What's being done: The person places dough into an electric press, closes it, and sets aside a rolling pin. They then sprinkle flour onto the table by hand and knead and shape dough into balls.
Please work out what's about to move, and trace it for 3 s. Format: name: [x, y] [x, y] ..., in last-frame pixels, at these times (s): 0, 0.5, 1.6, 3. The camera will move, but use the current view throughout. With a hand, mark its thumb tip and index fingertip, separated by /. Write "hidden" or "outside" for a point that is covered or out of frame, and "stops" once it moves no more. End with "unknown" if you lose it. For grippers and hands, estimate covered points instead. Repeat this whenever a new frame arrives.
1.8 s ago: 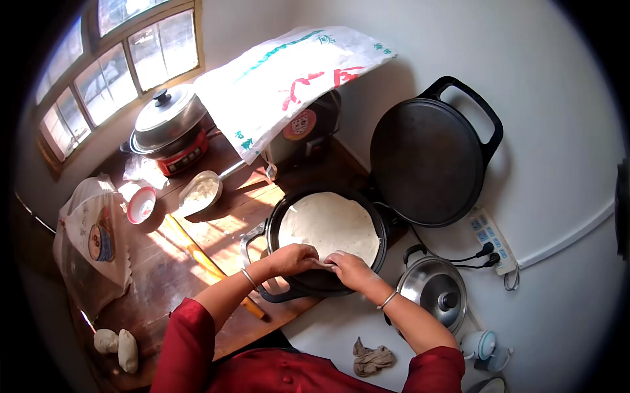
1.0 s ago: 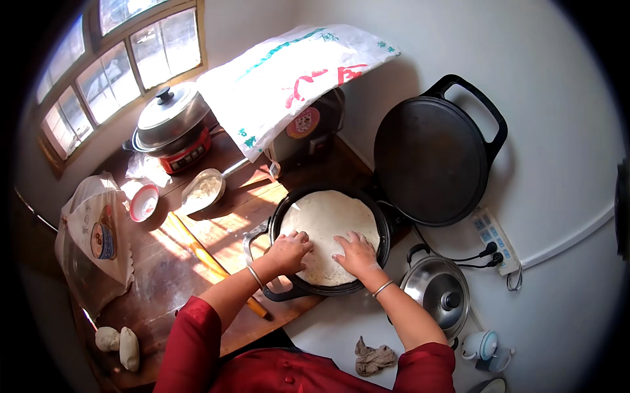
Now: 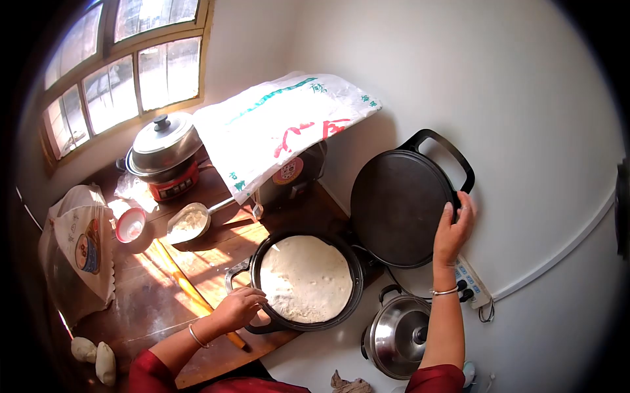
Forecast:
black electric press lid: [403, 207] [408, 205] [298, 277] [301, 278]
wooden rolling pin: [197, 296] [197, 296] [197, 296] [245, 387]
left hand: [260, 307]/[265, 302] [199, 359]/[198, 356] [165, 381]/[164, 379] outside/[207, 380]
right hand: [449, 205]/[461, 193] [477, 170]/[471, 166] [248, 335]/[235, 318] outside

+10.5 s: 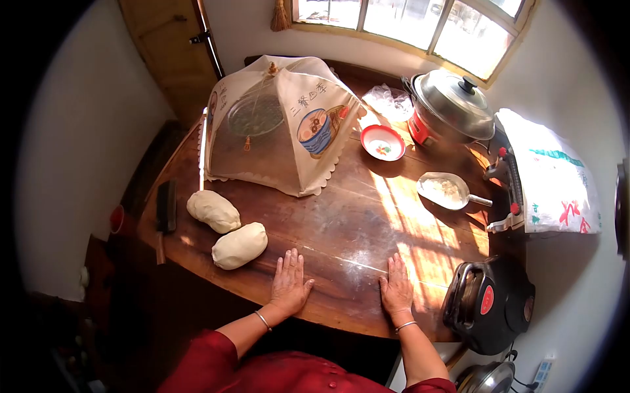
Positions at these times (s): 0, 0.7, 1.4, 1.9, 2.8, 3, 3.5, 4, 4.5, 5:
lump of dough: [239, 246] [240, 246] [249, 254] [250, 256] [277, 262] [284, 261] [282, 268] stops
left hand: [314, 282]/[304, 255] [241, 268]/[220, 248] [245, 280]/[238, 265] [228, 263]/[225, 252] [291, 283]/[303, 262] [291, 280]/[297, 261] [262, 281]/[262, 267] [253, 295]/[251, 285] stops
right hand: [382, 277]/[392, 258] [383, 278]/[391, 258] [385, 278]/[391, 258] [386, 277]/[391, 259] [386, 277]/[391, 260] [388, 275]/[391, 261] [451, 197]/[451, 190] [441, 202]/[444, 194] [445, 198]/[442, 193] [412, 227]/[410, 225]

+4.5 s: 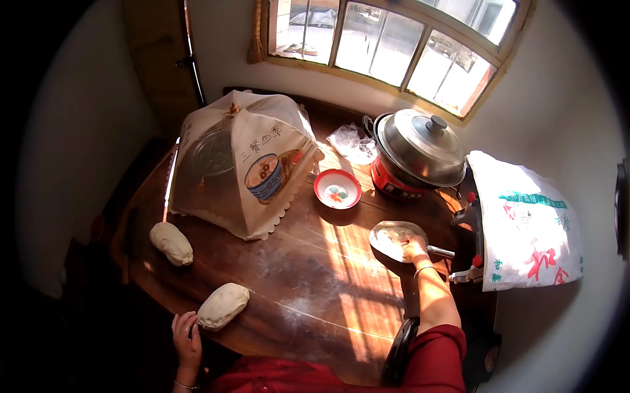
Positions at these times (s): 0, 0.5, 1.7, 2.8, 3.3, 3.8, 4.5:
lump of dough: [223, 307] [223, 307] [218, 307] [240, 312] [258, 313] stops
left hand: [194, 327]/[195, 319] [194, 323]/[195, 317] [199, 322]/[194, 305] [224, 328]/[220, 303] [237, 321]/[244, 295] [240, 304]/[244, 291] [237, 322]/[242, 305]
right hand: [404, 247]/[402, 241] [350, 282]/[349, 279] [288, 327]/[286, 309] [250, 323]/[251, 307] [277, 337]/[282, 313] [278, 319]/[281, 312] [279, 335]/[287, 315]

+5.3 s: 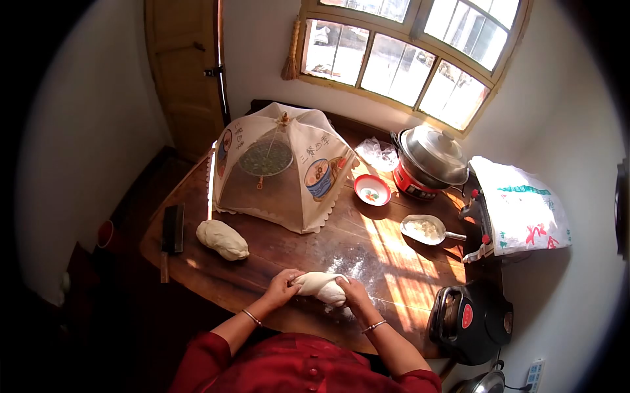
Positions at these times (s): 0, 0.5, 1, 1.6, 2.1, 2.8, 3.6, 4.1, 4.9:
lump of dough: [322, 287] [330, 289] [325, 289] [373, 304] [372, 299] [372, 294] [367, 270] [359, 282] [357, 283]
left hand: [300, 288]/[303, 274] [311, 287]/[310, 274] [311, 288]/[311, 274] [360, 296]/[367, 287] [358, 296]/[359, 283] [361, 302]/[365, 280] [356, 282]/[359, 258] [346, 289]/[354, 266] [339, 290]/[345, 268]
right hand: [337, 279]/[334, 283] [346, 296]/[355, 285] [338, 303]/[342, 282] [387, 303]/[388, 300] [385, 296]/[393, 290] [378, 308]/[389, 280] [376, 287]/[378, 257] [366, 294]/[371, 274] [364, 307]/[378, 278]

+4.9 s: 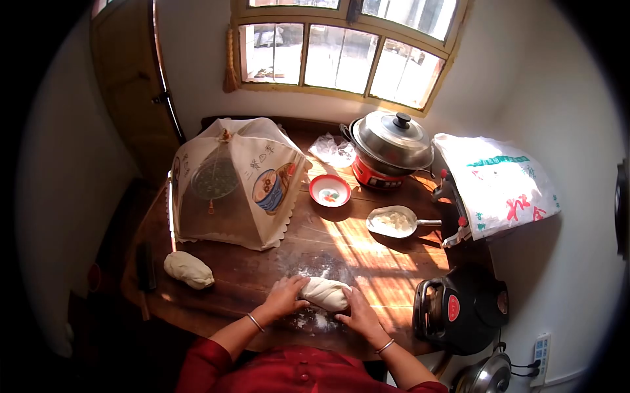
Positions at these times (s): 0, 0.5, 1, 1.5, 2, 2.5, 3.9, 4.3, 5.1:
lump of dough: [325, 294] [321, 286] [322, 291] [332, 308] [328, 312] [326, 315] [313, 319] [312, 317] [320, 316]
left hand: [307, 303]/[309, 280] [310, 291]/[309, 273] [319, 283]/[321, 268] [334, 304]/[338, 286] [315, 302]/[313, 284] [325, 312]/[318, 301] [270, 276]/[305, 280] [268, 294]/[293, 297] [294, 331]/[301, 333]
right hand: [337, 316]/[346, 285] [327, 291]/[336, 276] [327, 302]/[335, 295] [338, 274]/[332, 273] [325, 287]/[325, 284] [325, 294]/[324, 292] [313, 290]/[314, 280] [328, 302]/[329, 290] [359, 331]/[364, 321]

